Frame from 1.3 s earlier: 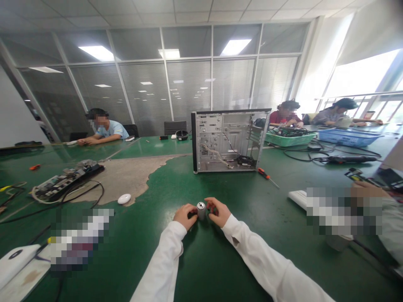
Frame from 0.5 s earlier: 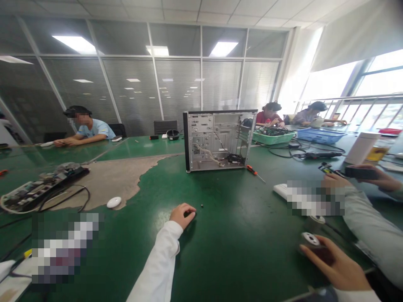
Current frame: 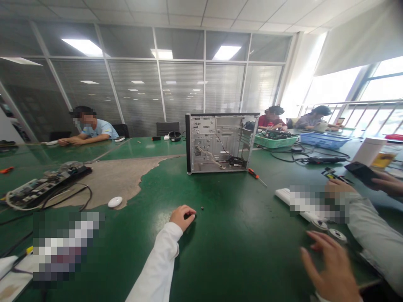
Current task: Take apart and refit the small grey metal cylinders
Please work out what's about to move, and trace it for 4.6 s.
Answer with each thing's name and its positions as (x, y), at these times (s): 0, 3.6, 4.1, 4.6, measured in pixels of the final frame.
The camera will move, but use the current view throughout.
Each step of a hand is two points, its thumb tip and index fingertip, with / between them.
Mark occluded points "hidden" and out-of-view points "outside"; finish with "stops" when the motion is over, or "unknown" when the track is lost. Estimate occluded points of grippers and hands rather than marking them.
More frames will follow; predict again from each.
small grey metal cylinder: (317, 228) (323, 227) (276, 218) (194, 212)
left hand: (193, 215)/(196, 214) (191, 216)/(195, 215) (191, 216)/(195, 215) (188, 212)/(191, 207)
right hand: (300, 249)/(306, 231) (316, 224)/(312, 214) (276, 217)/(274, 213) (195, 214)/(191, 205)

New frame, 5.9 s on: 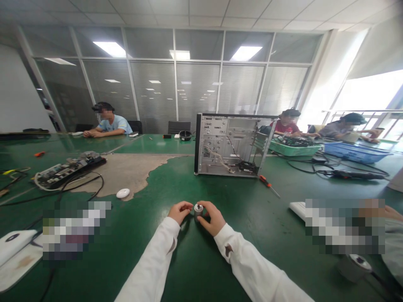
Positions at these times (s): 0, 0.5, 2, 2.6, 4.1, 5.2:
small grey metal cylinder: (198, 212) (200, 211) (200, 205) (201, 206) (201, 208) (207, 205)
left hand: (190, 212)/(193, 207) (191, 215)/(196, 209) (195, 209)/(190, 202) (195, 211)/(189, 200) (198, 214)/(199, 206) (195, 211)/(196, 197)
right hand: (202, 219)/(198, 205) (202, 214)/(203, 203) (203, 208)/(209, 204) (206, 207)/(211, 207) (208, 206)/(211, 207) (211, 203)/(208, 202)

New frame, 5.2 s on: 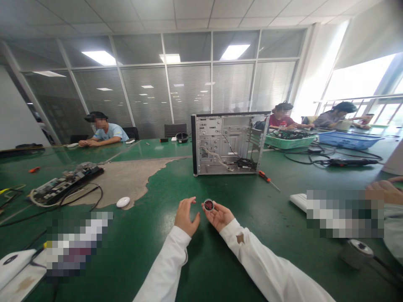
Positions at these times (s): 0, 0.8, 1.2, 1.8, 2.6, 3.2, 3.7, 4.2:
small grey metal cylinder: (208, 206) (204, 211) (203, 211) (201, 213) stops
tiny dark metal insert: hidden hidden hidden hidden hidden hidden (212, 204) (212, 212)
left hand: (197, 214)/(197, 199) (190, 211)/(193, 200) (189, 213)/(193, 201) (195, 217)/(198, 207) (190, 214)/(195, 208) stops
right hand: (212, 203)/(209, 203) (206, 216)/(204, 203) (216, 200)/(218, 199) (203, 223)/(203, 205) (204, 212)/(201, 208) (202, 210)/(200, 210) (213, 206)/(213, 206) (214, 212)/(213, 211)

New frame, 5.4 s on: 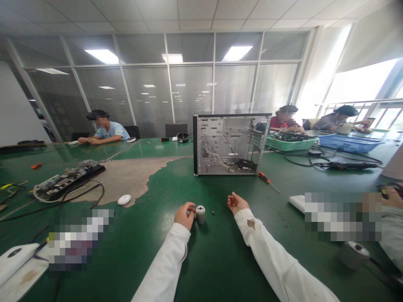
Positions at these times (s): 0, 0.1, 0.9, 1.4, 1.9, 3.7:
small grey metal cylinder: (200, 214) (200, 214) (200, 214) (200, 214) (201, 213) (343, 249)
right hand: (232, 193)/(233, 197) (231, 193)/(234, 198) (228, 196)/(232, 195) (223, 202)/(225, 195) (202, 222)/(205, 200) unknown

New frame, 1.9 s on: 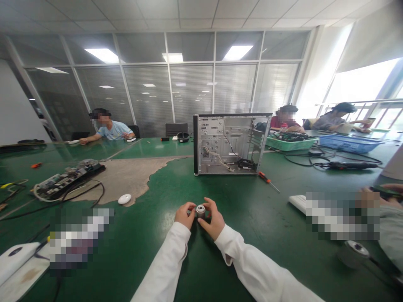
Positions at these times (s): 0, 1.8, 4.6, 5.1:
small grey metal cylinder: (201, 212) (343, 249) (343, 249) (345, 246)

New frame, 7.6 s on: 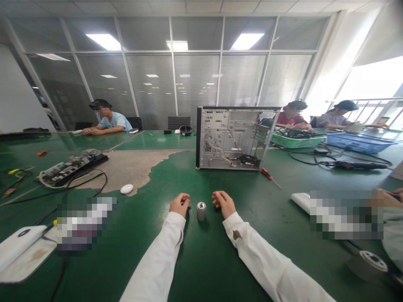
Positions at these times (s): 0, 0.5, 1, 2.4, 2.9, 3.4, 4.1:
small grey metal cylinder: (201, 211) (201, 210) (202, 209) (209, 209) (203, 205) (205, 204) (211, 199)
left hand: (187, 201)/(189, 198) (195, 215)/(199, 200) (202, 220)/(200, 209) (208, 212)/(207, 201) (207, 210)/(203, 203) (207, 209)/(204, 203) (198, 196)/(205, 202)
right hand: (217, 193)/(214, 195) (206, 213)/(203, 199) (204, 215)/(202, 205) (211, 200)/(205, 205) (209, 204)/(202, 212) (209, 203)/(202, 210) (216, 197)/(220, 193)

